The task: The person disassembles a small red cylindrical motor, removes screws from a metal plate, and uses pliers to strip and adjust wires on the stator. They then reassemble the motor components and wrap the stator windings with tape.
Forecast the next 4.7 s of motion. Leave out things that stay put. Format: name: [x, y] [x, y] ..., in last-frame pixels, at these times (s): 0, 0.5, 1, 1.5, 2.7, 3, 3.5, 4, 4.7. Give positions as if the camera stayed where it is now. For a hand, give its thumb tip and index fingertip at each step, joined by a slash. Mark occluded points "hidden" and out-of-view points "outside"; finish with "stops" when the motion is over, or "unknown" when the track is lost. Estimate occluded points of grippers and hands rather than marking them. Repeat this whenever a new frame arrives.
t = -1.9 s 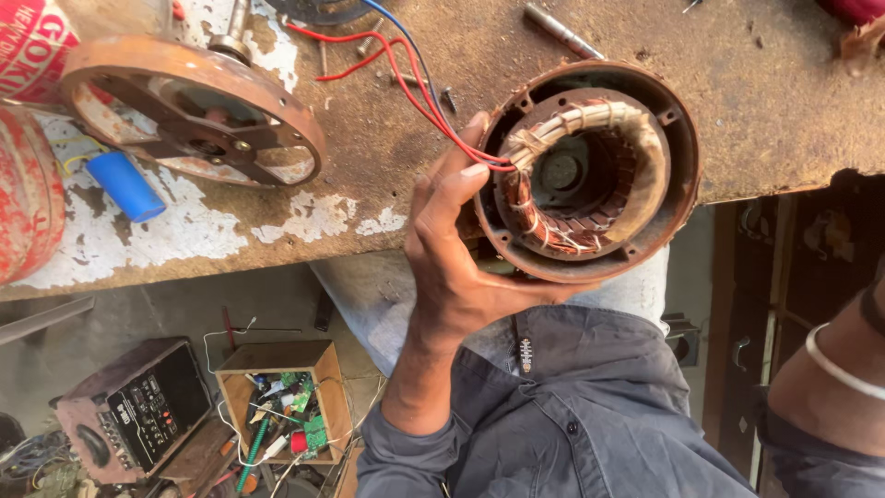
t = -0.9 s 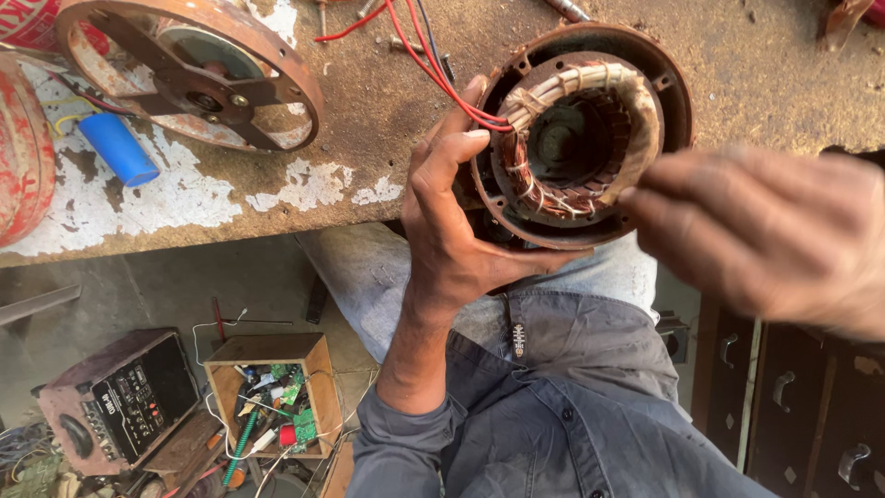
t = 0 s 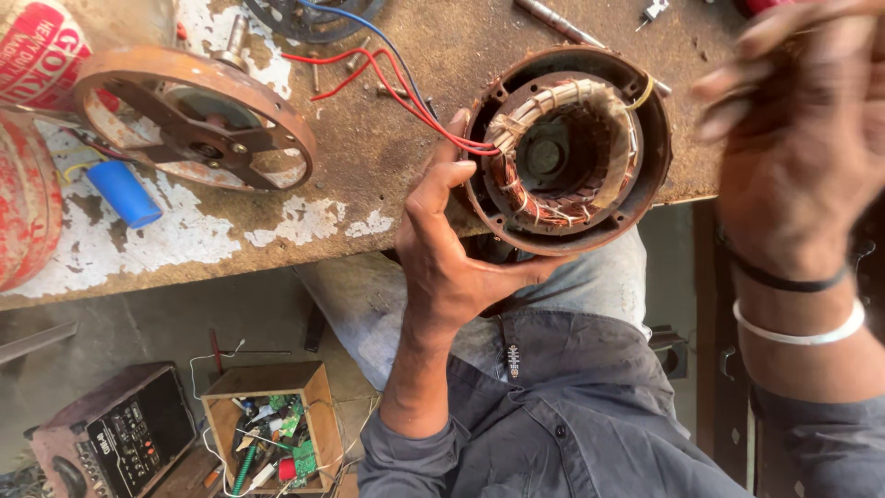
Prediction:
strip of old brown tape: [629, 111] [629, 111] [629, 111] [629, 111] [629, 111] [629, 111] [619, 113] [611, 115] [629, 121]
left hand: [576, 246]/[462, 165] [576, 245]/[464, 163] [576, 246]/[468, 171] [578, 249]/[465, 172] [584, 241]/[467, 173] [579, 249]/[468, 182] [577, 240]/[463, 181] stops
right hand: [831, 19]/[762, 43] [637, 219]/[595, 198] [635, 200]/[610, 190] [634, 212]/[599, 188] [627, 223]/[592, 181] [636, 109]/[645, 70] [584, 111]/[606, 98] [617, 114]/[620, 65] [606, 120]/[586, 86]

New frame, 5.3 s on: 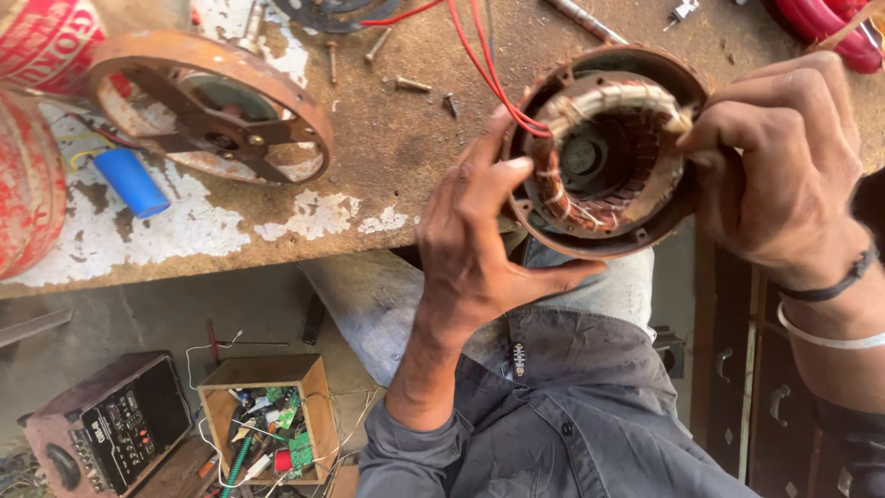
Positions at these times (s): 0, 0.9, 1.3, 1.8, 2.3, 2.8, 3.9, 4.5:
strip of old brown tape: [678, 127] [679, 142] [622, 324] [810, 47] [751, 55] [752, 54] [749, 63] [757, 66]
left hand: [609, 261]/[516, 165] [607, 241]/[545, 158] [605, 246]/[542, 159] [673, 197]/[640, 179] [654, 185]/[631, 181] [661, 192]/[621, 195] [660, 171]/[628, 174] [640, 148]/[618, 145]
right hand: [684, 127]/[698, 121] [686, 162]/[701, 183] [633, 335]/[655, 338] [794, 138]/[821, 94] [755, 131]/[777, 100] [751, 126]/[776, 98] [746, 127]/[774, 105] [759, 119]/[782, 107]

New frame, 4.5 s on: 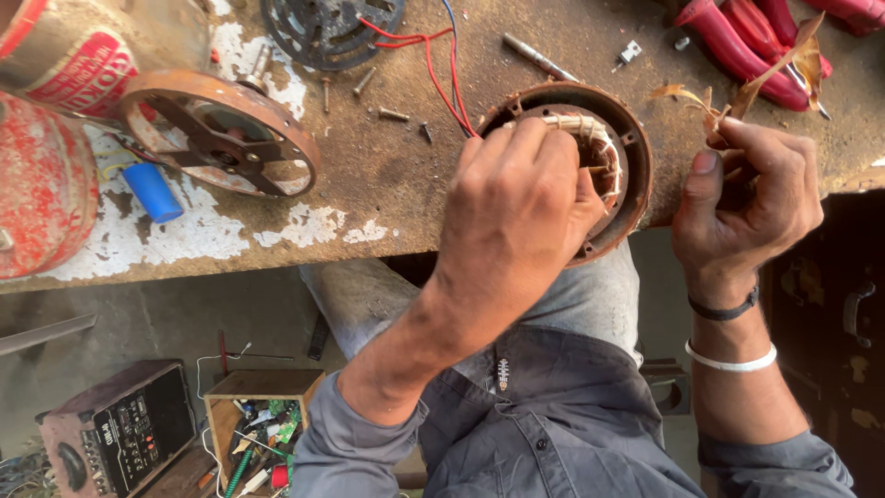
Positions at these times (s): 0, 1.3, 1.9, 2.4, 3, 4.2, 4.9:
red cylindrical motor housing with wired stator: [559, 173] [553, 175] [556, 168] [555, 167] [560, 168] [539, 199] [553, 216]
strip of old brown tape: [691, 101] [681, 202] stops
left hand: [588, 173]/[565, 171] [568, 228]/[552, 241] [589, 219]/[568, 244] [596, 230]/[576, 230] [584, 224]/[567, 220] [603, 226]/[589, 232] [598, 206]/[583, 194]
right hand: [708, 146]/[730, 136] [706, 159]/[726, 185] [704, 161]/[723, 186] [704, 160]/[727, 186] [710, 146]/[727, 167] [802, 131]/[847, 100] [760, 137]/[826, 110]

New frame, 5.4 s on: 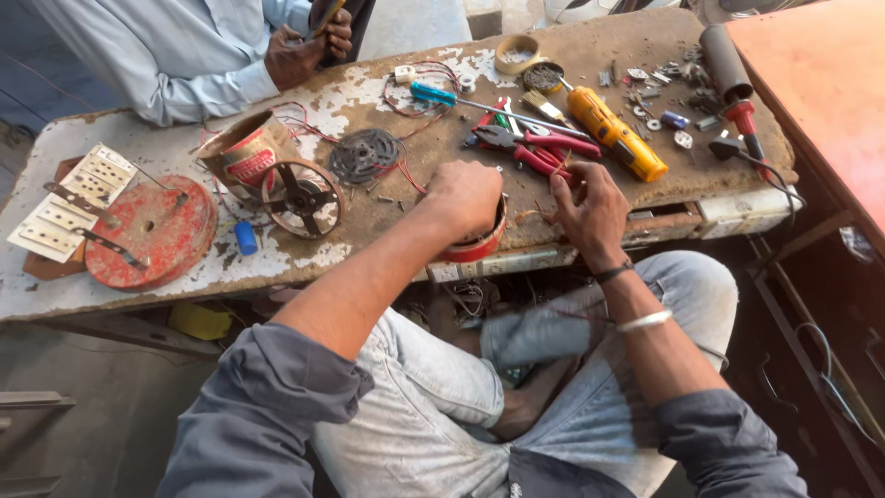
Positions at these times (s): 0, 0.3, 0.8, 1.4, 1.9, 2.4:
red cylindrical motor housing with wired stator: [465, 221] [459, 218] [460, 203] [459, 197] [459, 193] [464, 187]
right hand: [555, 180]/[570, 172] [565, 177]/[577, 172] [577, 180]/[584, 176] [487, 182]/[485, 170] [491, 184]/[487, 167] [496, 179]/[493, 157]

